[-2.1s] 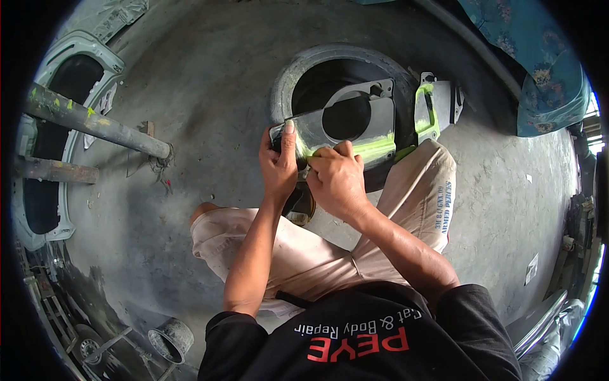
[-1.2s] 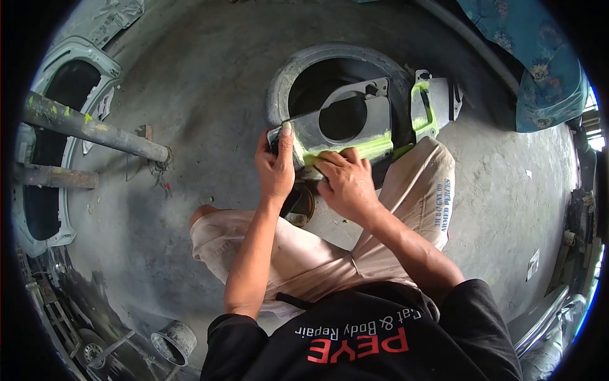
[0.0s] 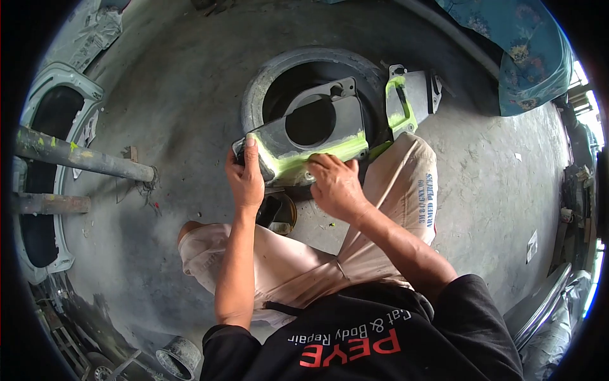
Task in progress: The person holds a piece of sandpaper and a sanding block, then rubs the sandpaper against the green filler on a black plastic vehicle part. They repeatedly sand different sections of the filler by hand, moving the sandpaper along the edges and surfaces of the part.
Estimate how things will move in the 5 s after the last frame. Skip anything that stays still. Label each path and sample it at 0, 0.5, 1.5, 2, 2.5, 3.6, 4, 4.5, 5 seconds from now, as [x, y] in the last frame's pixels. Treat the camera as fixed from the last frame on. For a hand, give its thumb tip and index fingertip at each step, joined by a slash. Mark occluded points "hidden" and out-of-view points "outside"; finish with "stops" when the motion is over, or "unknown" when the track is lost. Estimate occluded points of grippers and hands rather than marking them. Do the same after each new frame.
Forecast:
black plastic vehicle part with green filler: [352, 127] [350, 124] [350, 126] [344, 127] stops
folded piece of sandpaper: hidden hidden [286, 146] [276, 149] [270, 146] [272, 149] [267, 146] [261, 139] [270, 149]
left hand: [251, 138]/[258, 144] [249, 141]/[255, 144] [246, 140]/[256, 144] [236, 138]/[253, 138] stops
right hand: [318, 183]/[309, 165] [347, 167]/[340, 154] [290, 163]/[283, 146] [294, 179]/[274, 156] [284, 175]/[265, 151] [286, 175]/[268, 155] [286, 175]/[263, 151] [279, 166]/[254, 143] [285, 171]/[264, 152]

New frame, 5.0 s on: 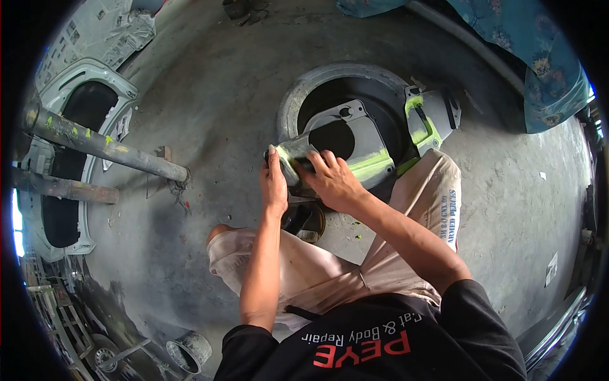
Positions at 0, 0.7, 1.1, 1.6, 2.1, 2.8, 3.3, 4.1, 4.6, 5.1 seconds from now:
black plastic vehicle part with green filler: [370, 143] [370, 142] [368, 140] [372, 140] [374, 142] [370, 142] [369, 138] [363, 172] [359, 171] [366, 150]
folded piece of sandpaper: [304, 160] [296, 150] [304, 158] [312, 164] hidden hidden [334, 161] [340, 156] [361, 148] [386, 138]
left hand: [271, 148]/[283, 148] [270, 148]/[285, 150] [267, 144]/[281, 146] [270, 145]/[283, 152] [275, 147]/[285, 153] [272, 147]/[284, 152] [270, 147]/[283, 149] [269, 147]/[283, 149] [301, 163]/[284, 148] [346, 188]/[326, 169]
right hand: [316, 182]/[297, 162] [309, 175]/[295, 158] [315, 183]/[297, 166] [333, 190]/[314, 166] [321, 202]/[312, 180] [376, 178]/[364, 171] [340, 159]/[354, 155] [366, 153]/[357, 148] [375, 148]/[371, 147] [385, 134]/[390, 128]

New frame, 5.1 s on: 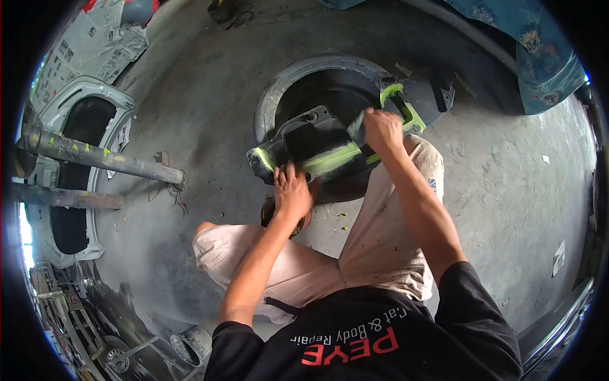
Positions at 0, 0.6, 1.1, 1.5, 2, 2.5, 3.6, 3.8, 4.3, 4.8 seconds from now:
black plastic vehicle part with green filler: [337, 141] [339, 136] [340, 140] [335, 138] [334, 139] [324, 137] stops
folded piece of sandpaper: [357, 128] [376, 107] [367, 114] [351, 148] [355, 144] [393, 125] [380, 138] [395, 129] [379, 136] [384, 142]
left hand: [319, 180]/[298, 163] [371, 161]/[361, 140] [327, 185]/[311, 162] [327, 185]/[310, 164] [329, 186]/[308, 164] [303, 180]/[292, 158] stops
right hand: [355, 123]/[361, 116] [380, 117]/[383, 109] [377, 126]/[370, 112] [359, 163]/[356, 156] [360, 161]/[355, 152] [402, 139]/[389, 128] [371, 151]/[367, 137] [389, 142]/[389, 134] [385, 150]/[378, 145] [377, 159]/[375, 146]

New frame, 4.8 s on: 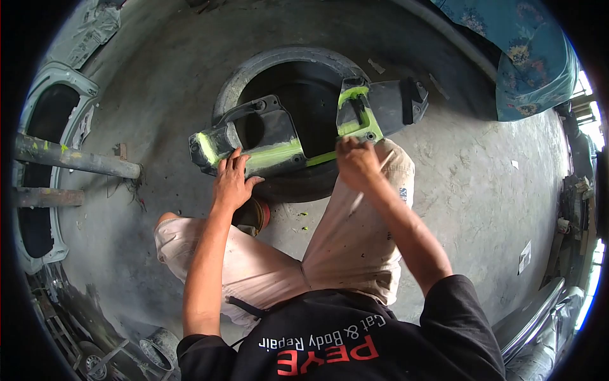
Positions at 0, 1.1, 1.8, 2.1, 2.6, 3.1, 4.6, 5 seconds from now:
folded piece of sandpaper: [350, 142] [313, 158] [312, 159] [312, 160] [323, 156] [313, 155] [332, 158] [328, 157]
right hand: [342, 160]/[340, 146] [323, 172]/[316, 161] [327, 170]/[313, 163] [326, 167]/[313, 160] [334, 160]/[319, 157] [328, 156]/[313, 155] [337, 170]/[326, 156] [331, 175]/[324, 160]

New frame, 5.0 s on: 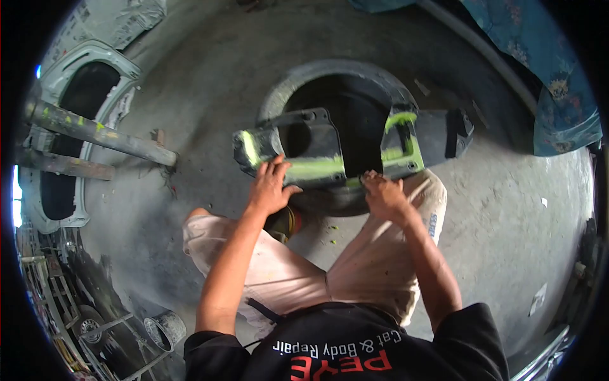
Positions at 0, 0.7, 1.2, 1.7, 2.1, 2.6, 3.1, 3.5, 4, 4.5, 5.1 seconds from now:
folded piece of sandpaper: [367, 177] [365, 174] [362, 177] [373, 177] [371, 178] [350, 180] [389, 176] [391, 174] [390, 177] [356, 182] [371, 174]
right hand: [368, 195]/[363, 179] [363, 191]/[360, 179] [360, 192]/[358, 180] [366, 202]/[370, 180] [363, 202]/[368, 179] [347, 208]/[343, 183] [377, 198]/[382, 180] [379, 194]/[385, 176] [383, 192]/[385, 175] [356, 206]/[351, 183] [379, 185]/[370, 160]

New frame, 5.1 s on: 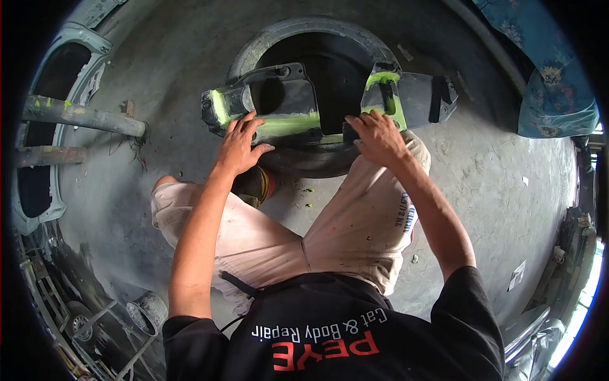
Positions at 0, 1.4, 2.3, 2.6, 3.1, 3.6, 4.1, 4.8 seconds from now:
folded piece of sandpaper: [350, 132] [342, 132] [344, 134] [339, 134] [339, 135] [340, 136] [339, 137] [347, 131]
right hand: [358, 145]/[349, 117] [345, 139]/[352, 113] [337, 155]/[336, 134] [335, 156]/[331, 142] [333, 158]/[331, 144] [332, 158]/[330, 145] [334, 158]/[332, 142] [342, 146]/[339, 138]

